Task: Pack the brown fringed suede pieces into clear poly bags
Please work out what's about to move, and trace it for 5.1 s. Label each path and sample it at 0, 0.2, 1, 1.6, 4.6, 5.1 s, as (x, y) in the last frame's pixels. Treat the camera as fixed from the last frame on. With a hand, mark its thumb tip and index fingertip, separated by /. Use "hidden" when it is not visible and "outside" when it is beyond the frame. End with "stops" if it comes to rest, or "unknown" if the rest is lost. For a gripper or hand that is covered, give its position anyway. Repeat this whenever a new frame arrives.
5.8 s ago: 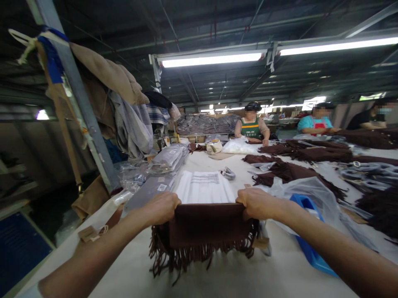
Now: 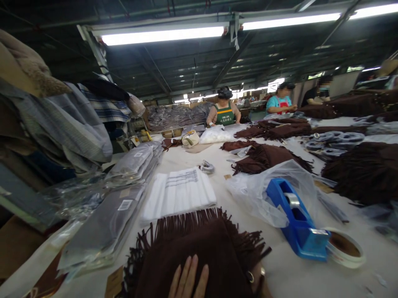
brown fringed suede bag: hidden (195, 261) (185, 266) (188, 270) (186, 263) (188, 255)

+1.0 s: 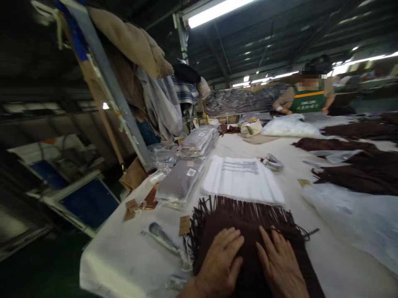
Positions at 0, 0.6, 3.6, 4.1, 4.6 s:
brown fringed suede bag: (249, 248) (249, 253) (249, 246) (250, 240) (250, 234)
left hand: (234, 259)/(238, 233) (176, 227)/(177, 216) (254, 265)/(257, 236) unknown

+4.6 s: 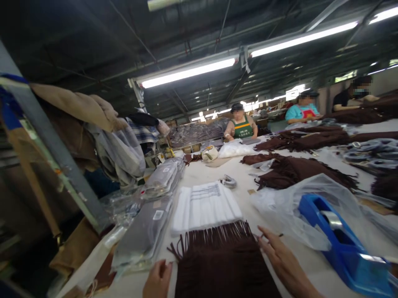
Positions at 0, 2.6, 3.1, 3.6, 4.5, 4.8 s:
brown fringed suede bag: (221, 267) (217, 280) (227, 287) (235, 286) stops
right hand: (260, 246)/(255, 234) outside/(230, 294) unknown

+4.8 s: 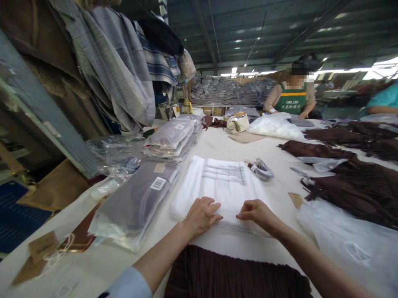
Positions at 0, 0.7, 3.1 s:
clear poly bag: (219, 195) (225, 198) (233, 213)
left hand: (219, 220)/(219, 206) (188, 208)/(190, 210) (180, 233)/(181, 226)
right hand: (238, 214)/(243, 218) (281, 228)/(269, 229) (305, 266)/(304, 276)

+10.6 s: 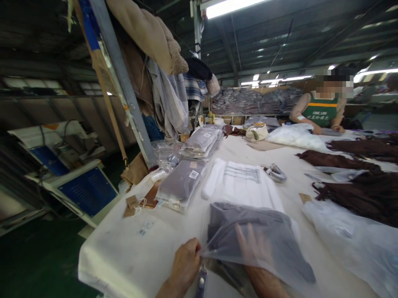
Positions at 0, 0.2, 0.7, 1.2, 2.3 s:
left hand: (193, 254)/(200, 252) (196, 263)/(201, 262) (200, 243)/(200, 252) (201, 229)/(209, 252) (204, 228)/(204, 259)
right hand: (247, 240)/(237, 226) (248, 238)/(238, 224) (231, 260)/(213, 247) (222, 267)/(205, 252) (241, 263)/(220, 247)

